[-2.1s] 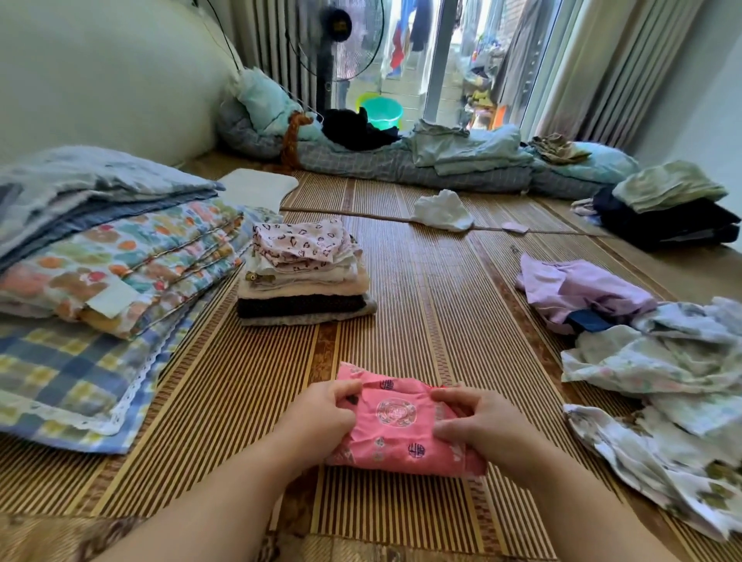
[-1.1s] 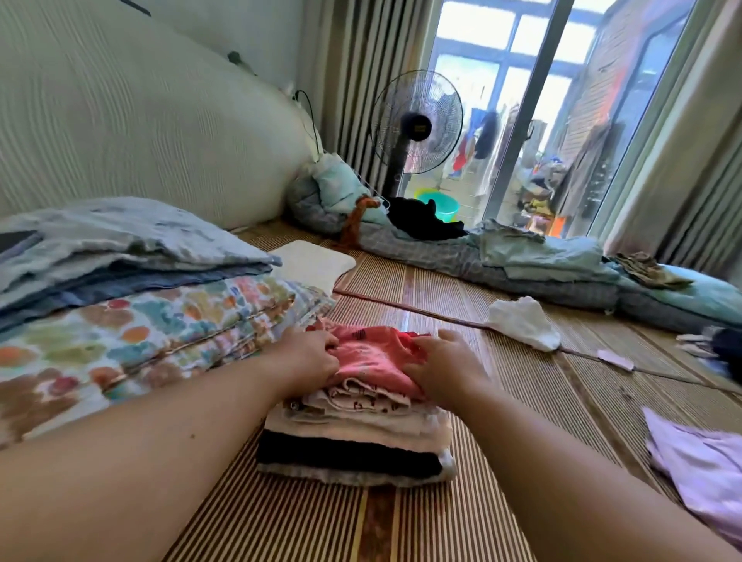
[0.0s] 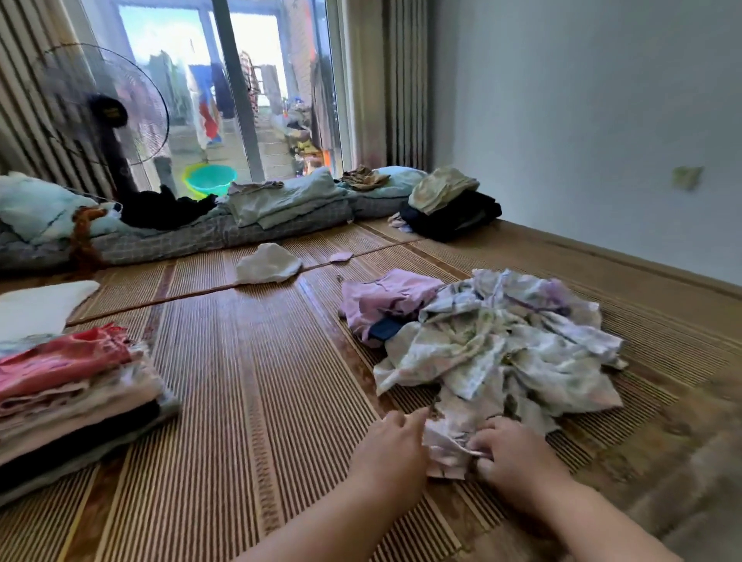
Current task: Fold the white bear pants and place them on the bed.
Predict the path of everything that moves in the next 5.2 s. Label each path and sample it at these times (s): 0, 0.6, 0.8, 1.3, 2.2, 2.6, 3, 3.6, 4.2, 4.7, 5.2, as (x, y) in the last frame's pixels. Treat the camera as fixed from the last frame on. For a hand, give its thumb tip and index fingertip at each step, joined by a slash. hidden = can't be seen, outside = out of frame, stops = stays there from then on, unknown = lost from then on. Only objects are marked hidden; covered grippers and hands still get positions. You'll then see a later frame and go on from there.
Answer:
white bear-print pants: (452, 444) (402, 394) (316, 394) outside outside hidden hidden hidden hidden hidden hidden
left hand: (425, 441)/(422, 400) (300, 321)/(283, 341) (156, 256)/(142, 270) outside outside unknown
right hand: (468, 459)/(456, 447) (470, 376)/(453, 374) (402, 291)/(398, 294) (26, 156)/(51, 154) (96, 151)/(123, 178) outside outside outside outside outside outside

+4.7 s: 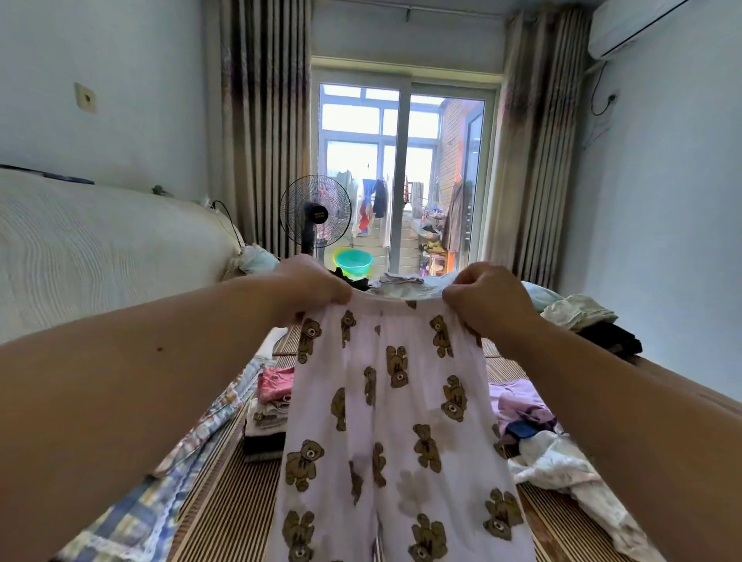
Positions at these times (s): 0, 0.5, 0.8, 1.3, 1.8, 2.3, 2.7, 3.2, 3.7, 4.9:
white bear-print pants: (394, 440) (409, 446) (405, 442) (441, 465) (416, 400) (425, 379) (423, 508) (387, 540) (358, 538) (360, 537)
left hand: (352, 302)/(341, 299) (403, 305)/(397, 309) (435, 267)/(419, 289) (412, 351)/(402, 345) (415, 301)/(408, 304) (416, 345)/(408, 348) outside outside outside/(269, 512) (247, 530)/(252, 494)
right hand: (445, 292)/(445, 295) (426, 310)/(420, 299) (417, 304)/(417, 296) (462, 334)/(450, 335) (457, 311)/(449, 309) (455, 357)/(442, 352) outside outside (398, 509)/(399, 489) (444, 450)/(447, 447)

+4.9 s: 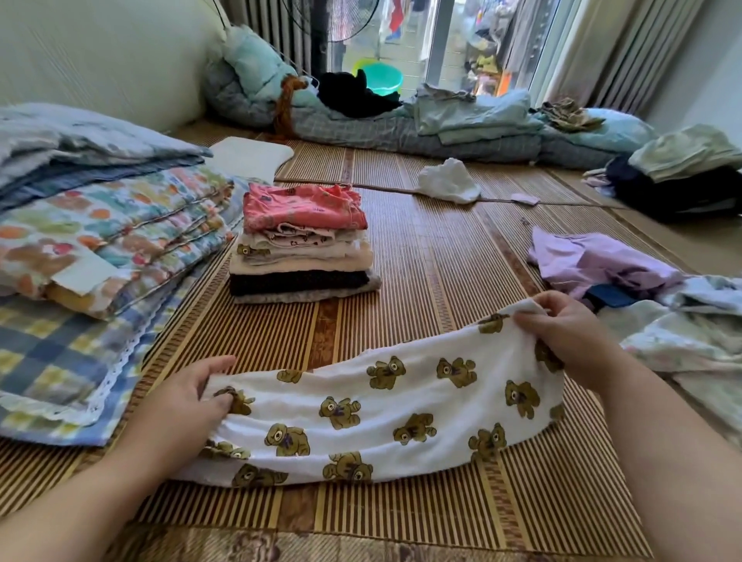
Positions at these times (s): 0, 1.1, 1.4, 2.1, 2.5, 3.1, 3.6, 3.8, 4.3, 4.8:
white bear-print pants: (383, 411) (355, 418) (358, 417) (392, 423) (377, 427) (437, 438) (481, 415) (475, 417) (498, 444) (531, 449)
left hand: (230, 391)/(236, 349) (224, 396)/(216, 354) (229, 403)/(216, 352) (256, 401)/(249, 350) (250, 397)/(243, 344) (398, 351)/(405, 317) (396, 441)/(392, 422) (437, 530)/(454, 468) (424, 479)/(425, 471) (456, 371)/(453, 358)
right hand: (511, 317)/(513, 313) (502, 385)/(536, 401) (493, 389)/(504, 387) (517, 350)/(525, 355) (468, 382)/(477, 369) (442, 401)/(432, 363) (391, 439)/(417, 406) (457, 485)/(456, 405) (543, 524)/(554, 538) (562, 391)/(556, 402)

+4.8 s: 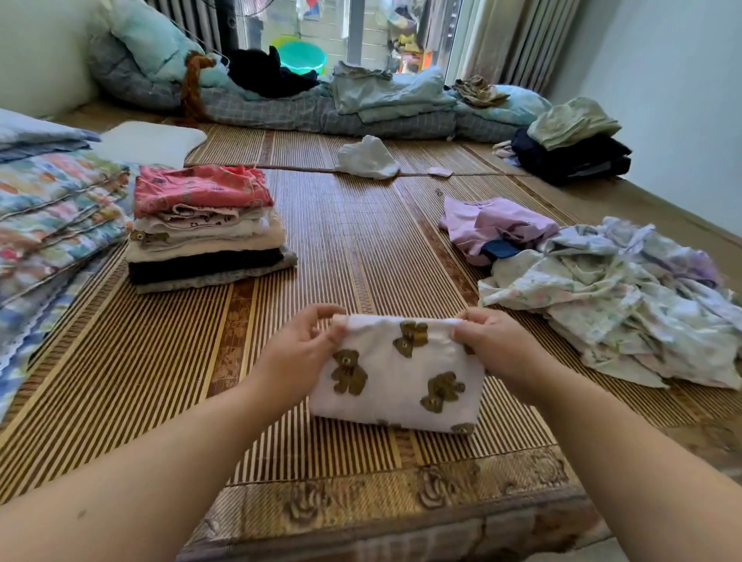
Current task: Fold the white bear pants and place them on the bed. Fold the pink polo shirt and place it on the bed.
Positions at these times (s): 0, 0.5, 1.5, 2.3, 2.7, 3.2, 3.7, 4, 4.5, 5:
white bear-print pants: (398, 373) (399, 369) (307, 292) (202, 193) (196, 183) stops
pink polo shirt with navy collar: (494, 228) (494, 228) (494, 228) (494, 228) (494, 228) (494, 228) (503, 226) (469, 228) (364, 278) (322, 284)
left hand: (347, 323)/(349, 313) (375, 356)/(339, 321) (268, 304)/(269, 244) (169, 197)/(167, 162) (351, 238)/(363, 189) (537, 268)/(526, 240) (520, 194)/(517, 204) (543, 120)/(564, 120) outside/(383, 12) outside
right hand: (444, 330)/(439, 339) (407, 366)/(427, 372) (347, 293)/(325, 244) (236, 185)/(228, 154) (366, 236)/(373, 199) (611, 284)/(615, 261) (577, 275)/(569, 257) (565, 209)/(577, 179) (483, 102)/(475, 107) (479, 98)/(459, 101)

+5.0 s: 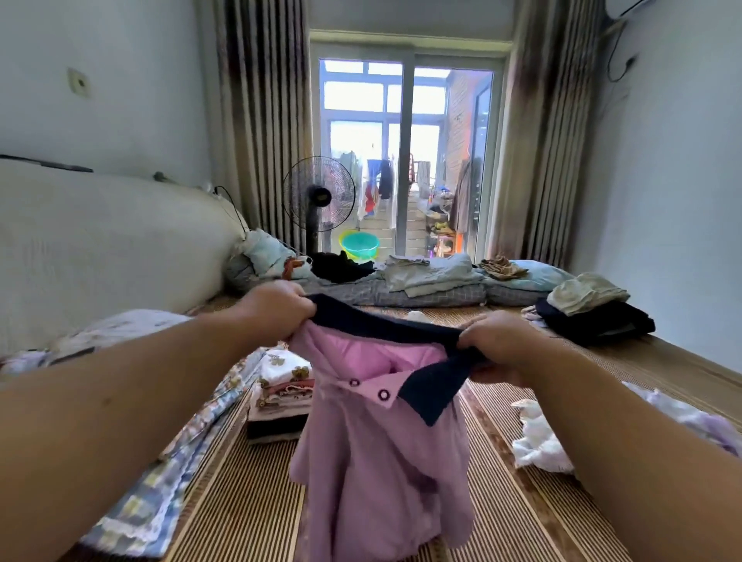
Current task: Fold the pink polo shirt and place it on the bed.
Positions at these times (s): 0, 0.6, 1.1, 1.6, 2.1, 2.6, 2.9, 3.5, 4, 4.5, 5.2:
pink polo shirt with navy collar: (383, 440) (409, 506) (417, 538) (416, 552) (399, 508) (422, 418) (405, 462) (414, 529) (423, 535) (412, 535) (403, 559)
left hand: (311, 314)/(310, 316) (385, 386)/(385, 410) (357, 444)/(369, 460) (378, 459)/(372, 450) (334, 403)/(323, 420) (344, 263)/(337, 285) (366, 335)/(346, 346) (359, 420)/(349, 437) (404, 441)/(400, 436) (390, 428)/(383, 429) (263, 483)/(251, 479)
right hand: (461, 345)/(452, 344) (442, 396)/(448, 404) (479, 398)/(463, 428) (473, 484)/(471, 458) (493, 389)/(482, 402) (511, 248)/(500, 259) (478, 339)/(478, 335) (449, 423)/(457, 433) (430, 446)/(445, 447) (441, 445)/(445, 447) (528, 464)/(529, 462)

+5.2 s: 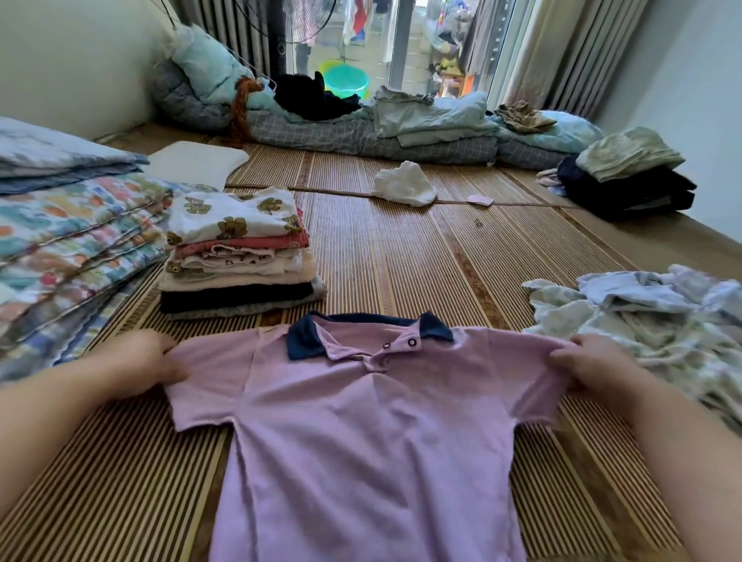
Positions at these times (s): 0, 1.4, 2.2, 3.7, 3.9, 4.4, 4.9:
pink polo shirt with navy collar: (371, 440) (361, 508) outside (371, 489) (368, 471) (383, 380) (380, 439)
left hand: (185, 372)/(165, 367) outside outside (282, 360)/(258, 360) (286, 355)/(274, 352) (299, 260)/(299, 255) (249, 434)/(235, 444)
right hand: (547, 364)/(548, 360) outside outside (449, 365)/(468, 355) (433, 371)/(441, 367) (465, 282)/(471, 278) (515, 474)/(497, 468)

